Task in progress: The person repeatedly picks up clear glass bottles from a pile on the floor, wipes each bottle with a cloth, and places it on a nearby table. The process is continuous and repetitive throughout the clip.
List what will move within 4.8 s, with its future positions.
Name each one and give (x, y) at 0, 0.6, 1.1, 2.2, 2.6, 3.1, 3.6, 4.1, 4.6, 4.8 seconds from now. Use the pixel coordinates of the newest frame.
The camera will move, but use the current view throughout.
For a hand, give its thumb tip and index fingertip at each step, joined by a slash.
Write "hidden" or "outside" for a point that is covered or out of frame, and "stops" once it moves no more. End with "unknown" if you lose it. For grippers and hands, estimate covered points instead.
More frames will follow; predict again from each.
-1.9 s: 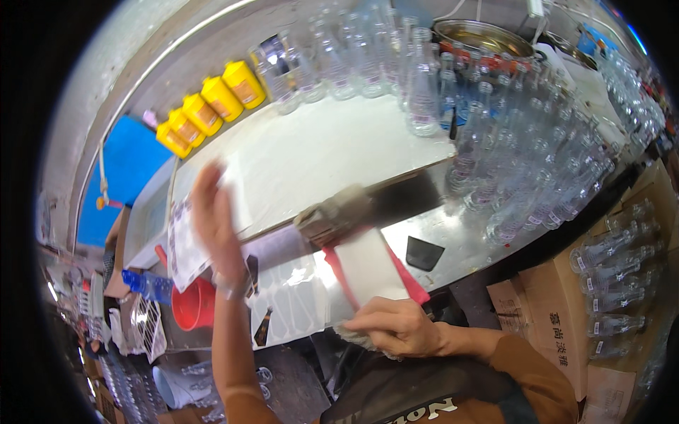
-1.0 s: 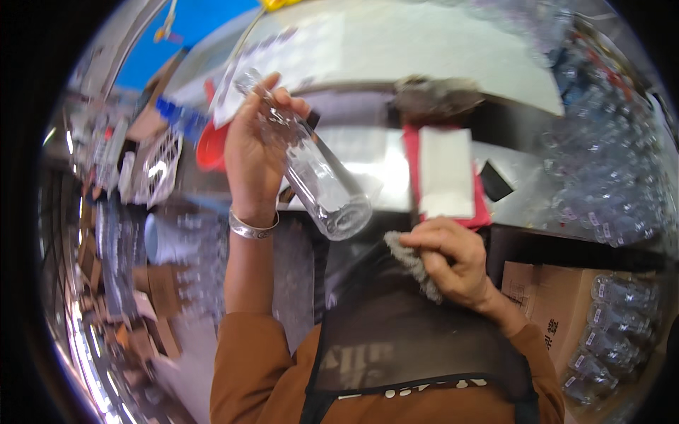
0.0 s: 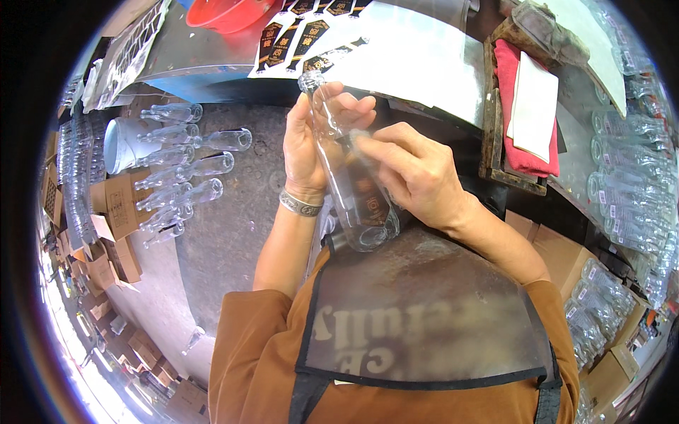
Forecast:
gray wiping cloth: (366, 148) (372, 153) (369, 154) (421, 155) (556, 158) (576, 160) (576, 155) (556, 191) (384, 195) (343, 185)
clear glass bottle: (350, 170) (352, 170) (348, 168) (216, 187) stops
left hand: (294, 96)/(334, 85) (291, 97)/(336, 84) (287, 97)/(326, 83) (187, 191)/(172, 197) unknown
right hand: (381, 160)/(363, 141) (383, 163)/(368, 140) (388, 156)/(371, 136) (439, 151)/(419, 127) (560, 159)/(568, 129) (577, 161)/(581, 143) (578, 157)/(580, 138) (562, 179)/(564, 159) (399, 173)/(372, 160) (363, 181)/(335, 173)

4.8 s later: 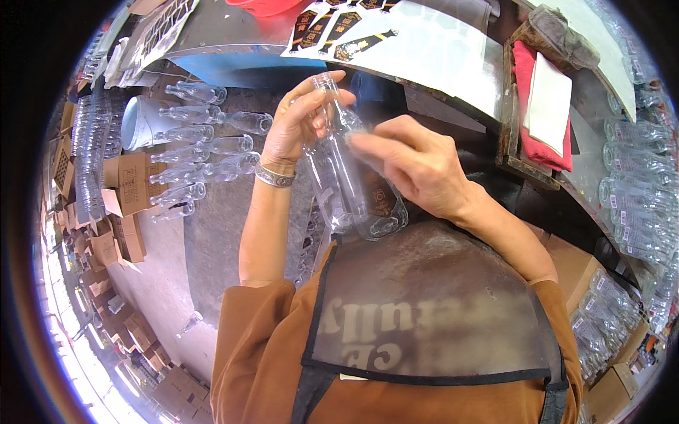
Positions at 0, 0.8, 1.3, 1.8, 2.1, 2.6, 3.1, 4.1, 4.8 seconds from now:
gray wiping cloth: (366, 154) (378, 138) (371, 143) (373, 139) (390, 159) (417, 149) (411, 148) (372, 133) (377, 139)
clear glass bottle: (327, 185) (337, 181) (337, 182) (337, 181) (323, 180) (249, 233) (243, 220) (376, 157) (372, 158)
clear glass bottle: (363, 170) (369, 166) (368, 168) (370, 166) (355, 163) (239, 203) (228, 194) (222, 192) (222, 192)
left hand: (321, 89)/(339, 73) (341, 88)/(357, 76) (344, 88)/(361, 77) (346, 87)/(363, 76) (302, 94)/(319, 77) (219, 198)/(211, 196) (209, 194)/(200, 197) (325, 41)/(361, 56) (335, 44)/(363, 62)
right hand: (386, 153)/(360, 139) (398, 155)/(379, 136) (389, 160)/(365, 142) (396, 155)/(373, 133) (402, 150)/(388, 133) (424, 127)/(406, 114) (418, 126)/(401, 116) (393, 152)/(373, 133) (400, 151)/(378, 132)

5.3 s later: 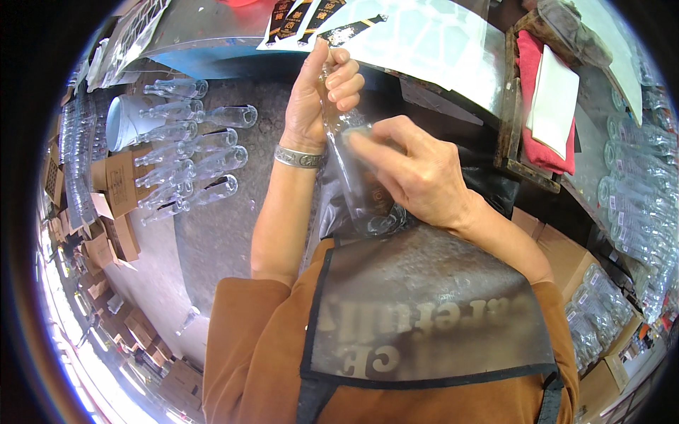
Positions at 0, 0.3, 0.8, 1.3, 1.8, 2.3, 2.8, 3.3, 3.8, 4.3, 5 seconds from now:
gray wiping cloth: (355, 140) (369, 141) (423, 156) (415, 157) (485, 157) (594, 204) (586, 211) (586, 212) (552, 221) (462, 182) (422, 163)
clear glass bottle: (361, 164) (360, 165) (232, 157) (216, 146) stops
clear glass bottle: hidden hidden hidden hidden hidden hidden hidden hidden outside (269, 169) (280, 178)
left hand: (311, 40)/(339, 59) (307, 41)/(335, 60) (189, 128)/(192, 133) (211, 123)/(213, 126) (184, 28)/(185, 16) unknown
right hand: (385, 158)/(354, 140) (394, 150)/(370, 130) (435, 133)/(415, 121) (427, 140)/(409, 130) (498, 166)/(492, 143) (594, 207)/(602, 192) (587, 207)/(595, 194) (586, 209)/(594, 193) (561, 204)/(561, 192) (477, 155)/(455, 141) (434, 134)/(406, 124)

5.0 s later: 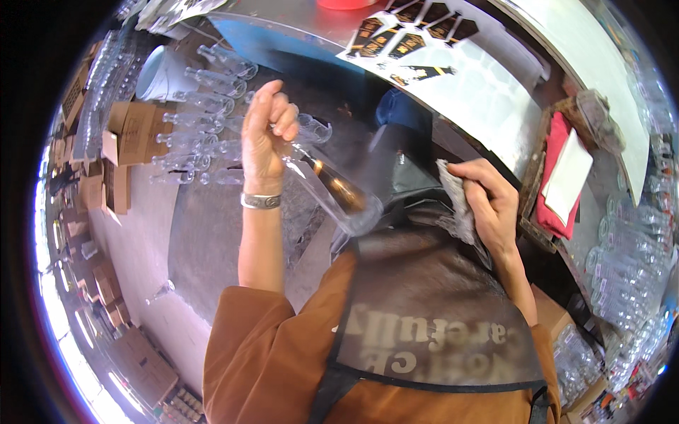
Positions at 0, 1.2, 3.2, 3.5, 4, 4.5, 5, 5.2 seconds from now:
gray wiping cloth: (456, 204) (433, 187) (459, 200) (460, 204) (431, 191) (415, 175) (404, 173) (417, 175)
clear glass bottle: (329, 182) (412, 201) (255, 175) stops
clear glass bottle: (311, 128) (311, 128) (311, 128) (309, 130) (397, 189) (408, 195) stops
left hand: (262, 97)/(278, 83) (425, 82)/(442, 92) (242, 141)/(226, 141) (294, 113)/(283, 111) (370, 98)/(379, 112) (399, 101)/(405, 116) (399, 100)/(409, 115) (402, 102)/(412, 115)
right hand: (471, 183)/(452, 169) (442, 194)/(438, 175) (472, 181)/(460, 167) (475, 187)/(463, 173) (446, 183)/(433, 164) (429, 188)/(417, 169) (421, 192)/(406, 173) (428, 188)/(420, 166)

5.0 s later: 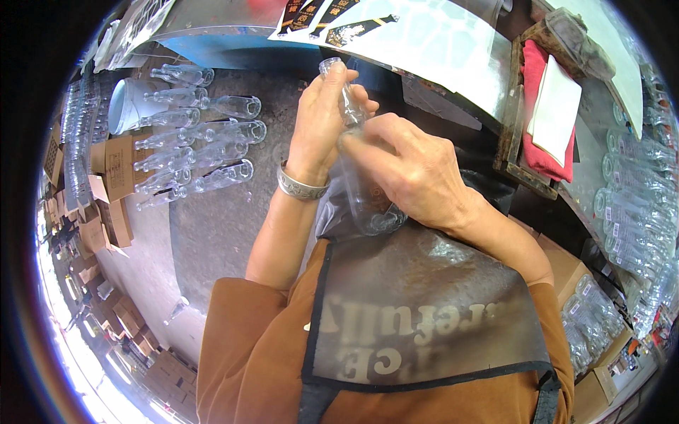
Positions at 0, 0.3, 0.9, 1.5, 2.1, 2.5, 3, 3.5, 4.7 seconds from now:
gray wiping cloth: (353, 138) (369, 136) (376, 142) (439, 163) (468, 176) (570, 201) (581, 195) (578, 194) (543, 227)
clear glass bottle: (364, 161) (366, 162) (363, 158) (260, 112) hidden hidden hidden hidden hidden
left hand: (335, 61)/(355, 75) (338, 63)/(359, 74) (325, 61)/(347, 72) (245, 94)/(240, 97) outside unknown
right hand: (380, 155)/(354, 137) (387, 149)/(368, 126) (398, 138)/(378, 117) (454, 146)/(439, 130) (485, 177)/(475, 156) (574, 193)/(578, 175) (582, 191)/(587, 175) (578, 190)/(584, 173) (551, 206)/(551, 195)

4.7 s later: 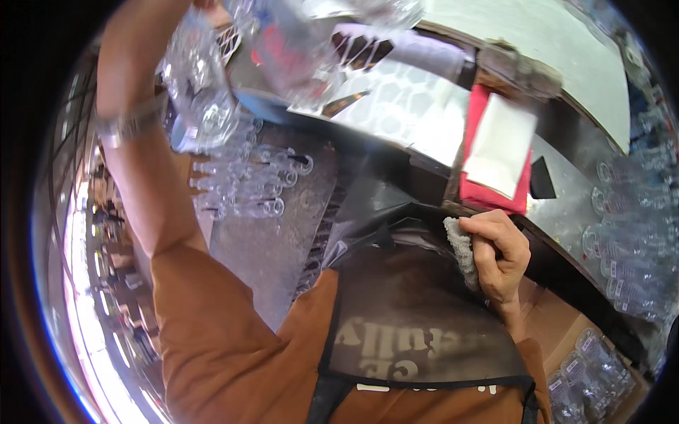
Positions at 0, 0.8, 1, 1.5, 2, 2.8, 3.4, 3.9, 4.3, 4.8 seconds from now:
gray wiping cloth: (463, 252) (347, 213) (344, 214) (346, 215) (364, 203) (340, 191) (337, 191) (357, 202) (339, 189) (342, 195)
clear glass bottle: (199, 85) (266, 233) (273, 245) (285, 264) (299, 221) (360, 215) stops
clear glass bottle: (286, 48) (284, 229) (279, 227) (269, 223) (260, 214) stops
clear glass bottle: (382, 11) (285, 201) stops
left hand: outside (278, 207)/(267, 199) (272, 210)/(262, 202) (268, 226)/(258, 222) (223, 175)/(228, 176) (320, 115)/(335, 121) (321, 121)/(332, 133) stops
right hand: (477, 234)/(464, 221) (357, 192)/(336, 186) (354, 193)/(334, 186) (356, 196)/(336, 189) (364, 181)/(351, 176) (354, 202)/(340, 186) (349, 205)/(338, 190) (371, 194)/(354, 178) (357, 204)/(339, 185) (357, 201)/(336, 182)

